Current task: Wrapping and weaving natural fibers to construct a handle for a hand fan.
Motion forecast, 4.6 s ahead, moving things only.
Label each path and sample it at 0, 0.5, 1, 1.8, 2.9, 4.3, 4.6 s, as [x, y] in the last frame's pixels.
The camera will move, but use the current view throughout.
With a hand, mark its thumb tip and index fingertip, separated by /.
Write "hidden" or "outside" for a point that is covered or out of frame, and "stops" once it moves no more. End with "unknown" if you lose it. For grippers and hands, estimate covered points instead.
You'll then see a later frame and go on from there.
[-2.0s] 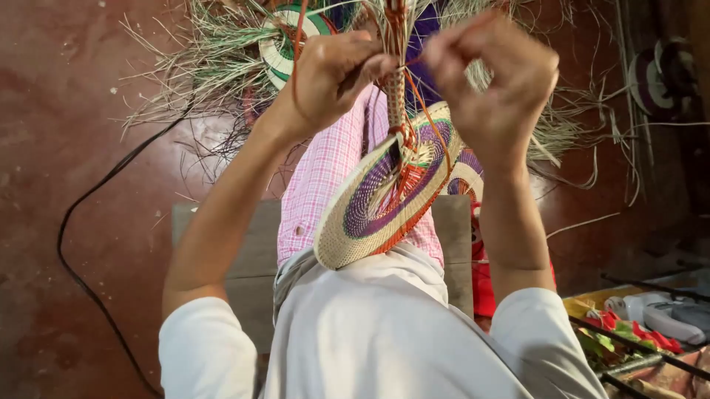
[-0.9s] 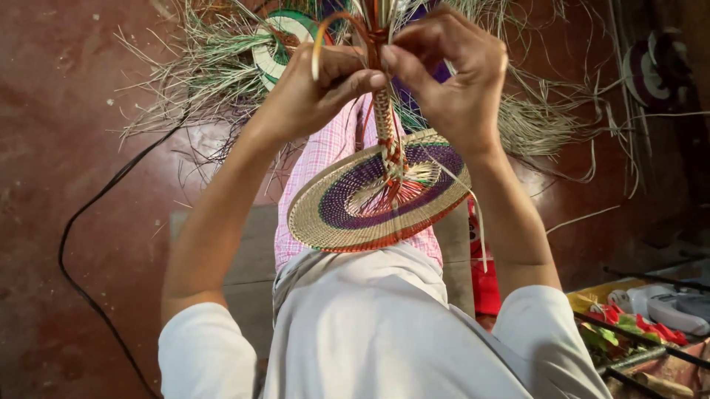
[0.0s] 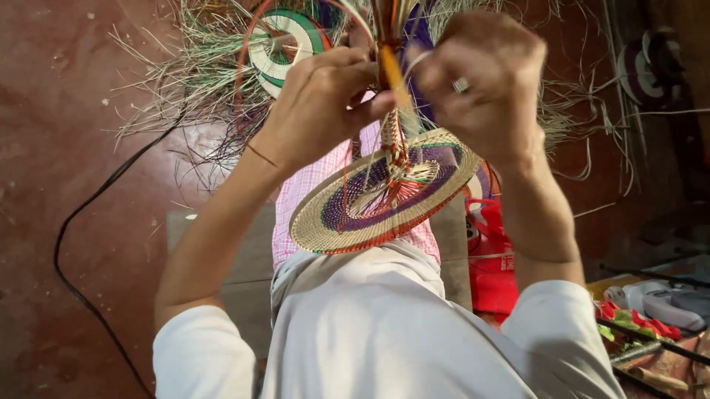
round woven fan with purple ring and fiber handle: [390, 175] [375, 176] [397, 174] [344, 168] [336, 165] [369, 170] [366, 170]
left hand: [395, 97]/[371, 102] [375, 57]/[337, 101] [421, 82]/[358, 99] [310, 74]/[265, 104] [308, 78]/[281, 89] [345, 71]/[328, 98] [354, 76]/[298, 96]
right hand: [408, 44]/[435, 88] [383, 171]/[389, 161] [454, 32]/[455, 42] [357, 64]/[358, 77] [315, 69]/[320, 80] [351, 50]/[355, 70] [418, 95]/[385, 96]

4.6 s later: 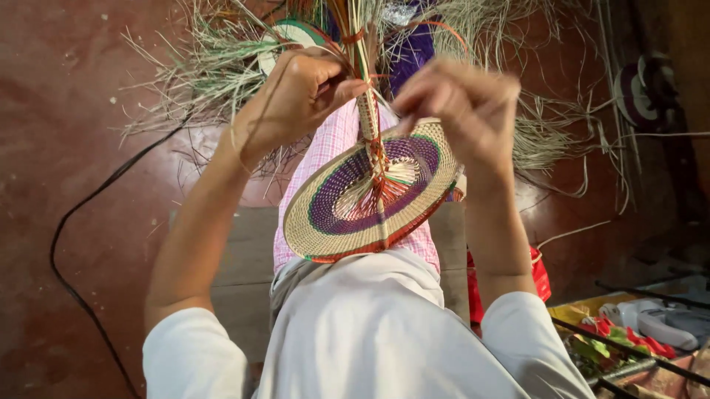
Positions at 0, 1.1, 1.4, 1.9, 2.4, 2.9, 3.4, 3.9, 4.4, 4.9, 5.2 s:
round woven fan with purple ring and fiber handle: [376, 175] [375, 176] [382, 175] [392, 166] [368, 166] [353, 160] [333, 166] [326, 169] [311, 163] [313, 165] [319, 162]
left hand: [369, 85]/[314, 101] [381, 88]/[327, 108] [394, 102]/[381, 112] [414, 111]/[390, 116] [378, 97]/[370, 44] [339, 94]/[336, 84] [312, 101]/[312, 95] [288, 99]/[283, 91] [253, 104]/[255, 97] [257, 104]/[244, 96] [264, 90]/[266, 96]
right hand: [434, 104]/[401, 104] [392, 91]/[392, 99] [407, 122]/[407, 121] [504, 90]/[530, 75] [363, 141]/[379, 113] [391, 91]/[365, 98] [320, 191]/[337, 172] [263, 107]/[251, 95] [273, 106]/[276, 111] [279, 93]/[276, 96] [284, 99]/[283, 87]

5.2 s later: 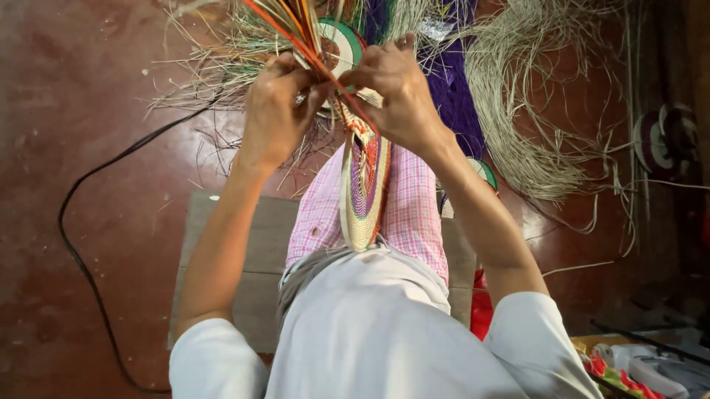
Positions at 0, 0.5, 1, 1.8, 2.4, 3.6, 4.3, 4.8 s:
round woven fan with purple ring and fiber handle: [362, 161] [404, 179] [421, 176] [404, 178] [443, 181] [435, 190] [411, 185] [406, 186]
left hand: [323, 84]/[322, 90] [422, 97]/[416, 96] [426, 101]/[403, 98] [443, 85]/[412, 75] [484, 104]/[458, 107] [461, 108]/[446, 99] [417, 89]/[411, 94] [409, 95]/[378, 93]
right hand: [340, 95]/[341, 83] [421, 127]/[424, 124] [448, 113]/[452, 120] [431, 130]/[448, 96] [697, 155]/[567, 98] [439, 203]/[443, 184] [425, 100]/[431, 88] [472, 85]/[452, 96]

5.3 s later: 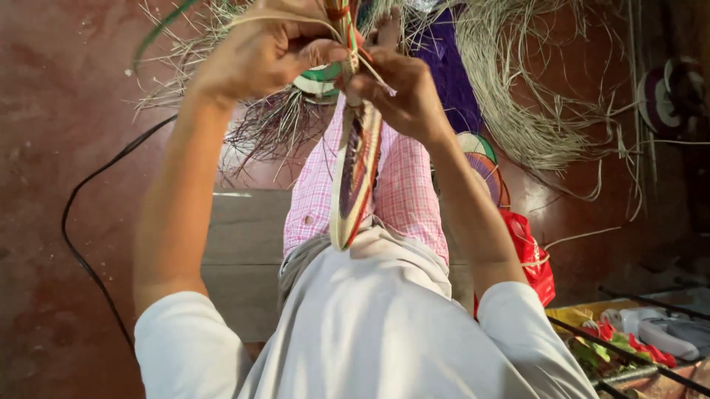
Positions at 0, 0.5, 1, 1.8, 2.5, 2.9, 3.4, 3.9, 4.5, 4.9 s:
round woven fan with purple ring and fiber handle: [357, 150] [398, 172] [401, 171] [405, 163] [420, 158] [417, 151] [398, 161] [381, 163] [382, 159] [373, 160]
left hand: [349, 54]/[356, 52] [408, 72]/[394, 89] [411, 51]/[380, 74] [399, 51]/[357, 83] [435, 62]/[422, 76] [425, 51]/[431, 46] [394, 86]/[391, 56] [358, 63]/[330, 78] [365, 67]/[348, 77] [354, 66]/[346, 59]
right hand: [355, 81]/[348, 77] [405, 90]/[408, 93] [398, 114]/[393, 115] [434, 68]/[428, 77] [684, 67]/[527, 30] [463, 58]/[455, 74] [416, 85]/[403, 92] [410, 45]/[409, 51] [383, 59]/[389, 70] [357, 107]/[365, 71]

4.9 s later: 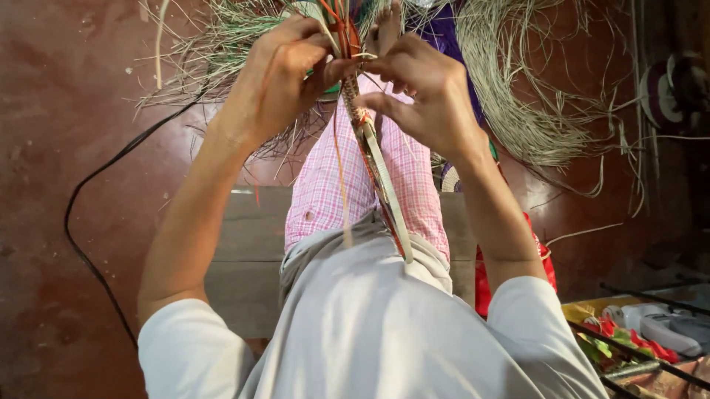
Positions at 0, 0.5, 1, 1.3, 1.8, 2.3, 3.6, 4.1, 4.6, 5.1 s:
round woven fan with purple ring and fiber handle: [373, 157] [363, 150] [356, 148] [372, 144] [396, 170] [419, 163] [426, 163] [422, 162] [435, 155] [394, 155]
left hand: [353, 63]/[346, 56] [325, 63]/[333, 63] [317, 51]/[311, 61] [365, 50]/[352, 57] [382, 76]/[387, 64] [435, 54]/[388, 73] [455, 60]/[428, 62] [462, 45]/[424, 58] [467, 57]/[451, 61] [370, 53]/[364, 62]
right hand: [356, 104]/[365, 68] [332, 36]/[347, 31] [358, 37]/[354, 43] [370, 28]/[355, 33] [381, 111]/[394, 125] [463, 20]/[462, 28] [483, 17]/[485, 15] [449, 74]/[444, 79] outside/[639, 79] [406, 25]/[419, 19]

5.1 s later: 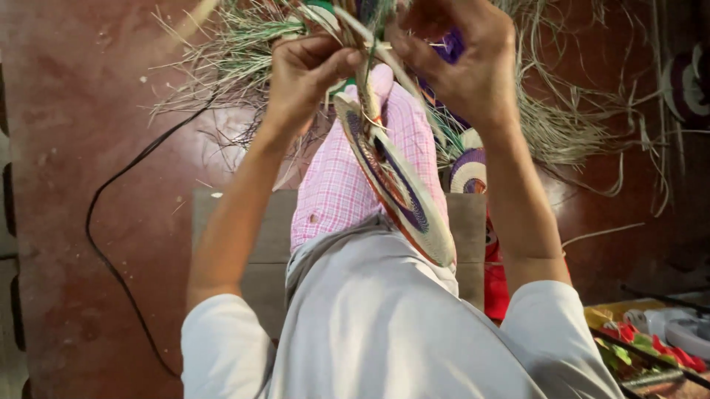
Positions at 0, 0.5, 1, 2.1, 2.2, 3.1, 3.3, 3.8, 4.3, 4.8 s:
round woven fan with purple ring and fiber handle: [386, 161] [371, 161] [368, 148] [393, 154] [392, 158] [402, 153] [404, 155] [416, 157] [399, 144] [367, 159]
left hand: [360, 60]/[355, 68] [341, 53]/[323, 82] [342, 39]/[339, 59] [390, 48]/[390, 58] [388, 39]/[340, 68] [420, 44]/[397, 73] [424, 47]/[376, 79] [437, 72]/[419, 76] [385, 77]/[385, 63] [335, 59]/[336, 61]
right hand: [390, 33]/[404, 26] [350, 97]/[353, 69] outside/[379, 20] [430, 21]/[423, 22] [387, 95]/[396, 102] [443, 43]/[442, 33] [485, 127]/[470, 118] [486, 28]/[476, 57] [369, 93]/[366, 72] [350, 38]/[351, 26]

